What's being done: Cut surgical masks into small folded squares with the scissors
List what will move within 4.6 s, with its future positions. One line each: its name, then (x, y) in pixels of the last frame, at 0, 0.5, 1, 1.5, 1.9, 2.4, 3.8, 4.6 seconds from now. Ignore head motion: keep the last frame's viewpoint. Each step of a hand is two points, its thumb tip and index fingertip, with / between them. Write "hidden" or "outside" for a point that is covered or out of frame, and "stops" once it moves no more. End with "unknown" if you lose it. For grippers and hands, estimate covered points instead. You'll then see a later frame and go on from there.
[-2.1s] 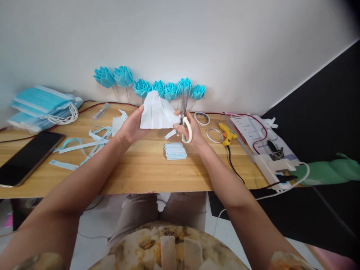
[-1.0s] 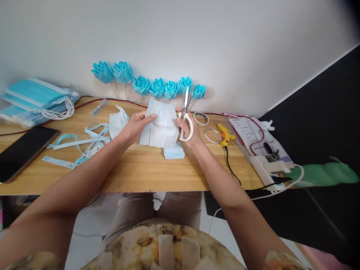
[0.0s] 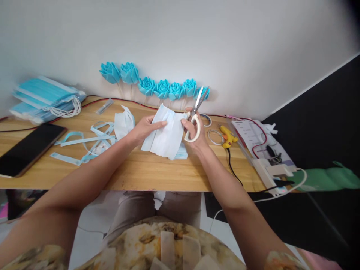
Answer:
unfolded pale blue surgical mask: (165, 132) (163, 133) (164, 119) (166, 117) (168, 115) (169, 125) (166, 136) (172, 122)
white-handled scissors: (194, 114) (192, 108) (188, 88) (186, 119) (195, 117) (194, 117) (176, 110) (184, 89)
left hand: (168, 122)/(165, 123) (168, 123)/(161, 129) (166, 123)/(163, 122) (166, 120)/(166, 118) (159, 111)/(159, 116) (165, 117)/(166, 121) (168, 121)/(163, 128) (170, 128)/(167, 128)
right hand: (180, 120)/(184, 112) (177, 118)/(184, 105) (175, 99)/(180, 89) (176, 125)/(178, 117) (183, 122)/(184, 114) (183, 122)/(183, 114) (168, 119)/(172, 105) (174, 101)/(176, 88)

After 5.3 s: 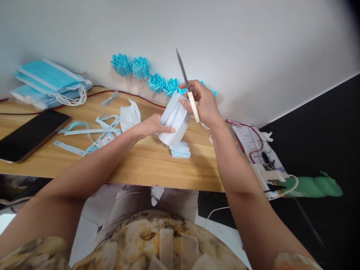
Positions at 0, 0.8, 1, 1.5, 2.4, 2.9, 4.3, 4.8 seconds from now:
unfolded pale blue surgical mask: (175, 121) (169, 117) (160, 101) (154, 97) (161, 108) (169, 111) (165, 109) (152, 94)
white-handled scissors: (189, 90) (184, 82) (200, 91) (183, 116) (189, 119) stops
left hand: (177, 132)/(174, 127) (175, 123)/(172, 118) (167, 106)/(165, 101) (161, 99)/(162, 97) (167, 110)/(164, 108) (175, 114)/(172, 113) (178, 120)/(174, 114) (166, 103)/(159, 100)
right hand: (180, 101)/(183, 88) (174, 92)/(178, 79) (187, 93)/(191, 88) (170, 124)/(176, 114) (177, 124)/(181, 116) (183, 122)/(181, 117) (177, 125)/(182, 116) (186, 120)/(181, 115)

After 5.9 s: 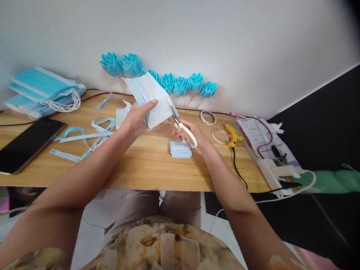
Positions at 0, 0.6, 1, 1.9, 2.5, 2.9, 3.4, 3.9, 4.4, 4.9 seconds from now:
unfolded pale blue surgical mask: (149, 98) (146, 93) (145, 92) (145, 92) (144, 90) (144, 90) (147, 96) (156, 101) (153, 100) (153, 98)
left hand: (159, 99)/(158, 97) (159, 101)/(150, 91) (158, 100)/(150, 92) (158, 100)/(148, 89) (157, 99)/(147, 88) (155, 99)/(148, 92) (161, 105)/(154, 96) (167, 112)/(158, 101) (163, 106)/(155, 100) (162, 106)/(154, 98)
right hand: (172, 130)/(167, 121) (173, 128)/(167, 122) (173, 128)/(167, 121) (172, 129)/(168, 120) (172, 130)/(168, 122) (172, 130)/(167, 122) (172, 129)/(167, 124) (170, 131)/(174, 131) (172, 128)/(175, 130) (171, 128)/(177, 132)

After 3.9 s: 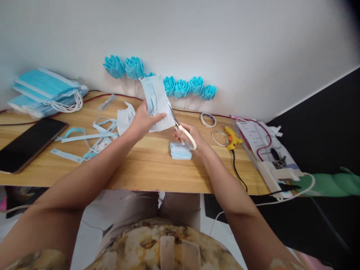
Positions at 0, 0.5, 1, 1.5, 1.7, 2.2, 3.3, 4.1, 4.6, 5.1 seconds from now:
unfolded pale blue surgical mask: (157, 103) (155, 101) (154, 100) (154, 100) (155, 101) (161, 105) (161, 106) (158, 112) (160, 115) (163, 116)
left hand: (168, 114)/(160, 103) (164, 108)/(156, 101) (163, 108)/(155, 100) (163, 107)/(156, 100) (165, 109)/(155, 99) (169, 115)/(160, 103) (169, 116)/(160, 105) (166, 108)/(161, 105) (168, 111)/(163, 110) (168, 110)/(165, 111)

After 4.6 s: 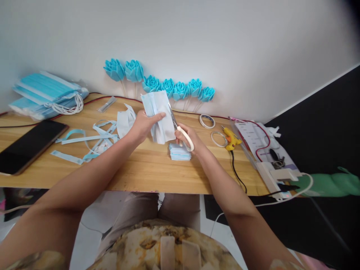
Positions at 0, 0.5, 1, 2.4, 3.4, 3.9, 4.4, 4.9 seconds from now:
unfolded pale blue surgical mask: (159, 116) (162, 117) (162, 118) (163, 124) (166, 126) (162, 126) (165, 131) (166, 130)
left hand: (167, 113)/(162, 111) (167, 112)/(164, 112) (168, 112)/(164, 113) (169, 115)/(164, 114) (172, 118)/(167, 117) (167, 111)/(162, 111) (170, 116)/(166, 117) (168, 114)/(165, 117)

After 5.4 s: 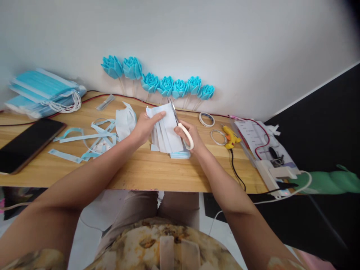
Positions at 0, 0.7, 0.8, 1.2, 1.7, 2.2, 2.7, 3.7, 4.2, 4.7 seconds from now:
unfolded pale blue surgical mask: (165, 128) (164, 129) (164, 129) (163, 130) (155, 118) (163, 135) (166, 121) (174, 109) (174, 110) (170, 111)
white-handled scissors: (178, 122) (179, 123) (179, 123) (178, 124) (185, 122) (195, 113) (197, 99) (213, 98) (207, 109) (209, 110)
left hand: (167, 111)/(164, 115) (167, 111)/(166, 114) (167, 111)/(166, 114) (163, 110)/(164, 113) (149, 98)/(151, 100) (171, 118)/(169, 117) (163, 111)/(162, 115) (152, 92)/(157, 98) (150, 98)/(168, 106) (179, 120)/(170, 108)
right hand: (171, 129)/(172, 129) (172, 127)/(176, 133) (171, 127)/(176, 133) (171, 128)/(174, 131) (182, 124)/(175, 122) (183, 118)/(184, 107) (181, 109)/(185, 100) (197, 100)/(202, 95) (198, 107)/(202, 103) (198, 110)/(197, 102)

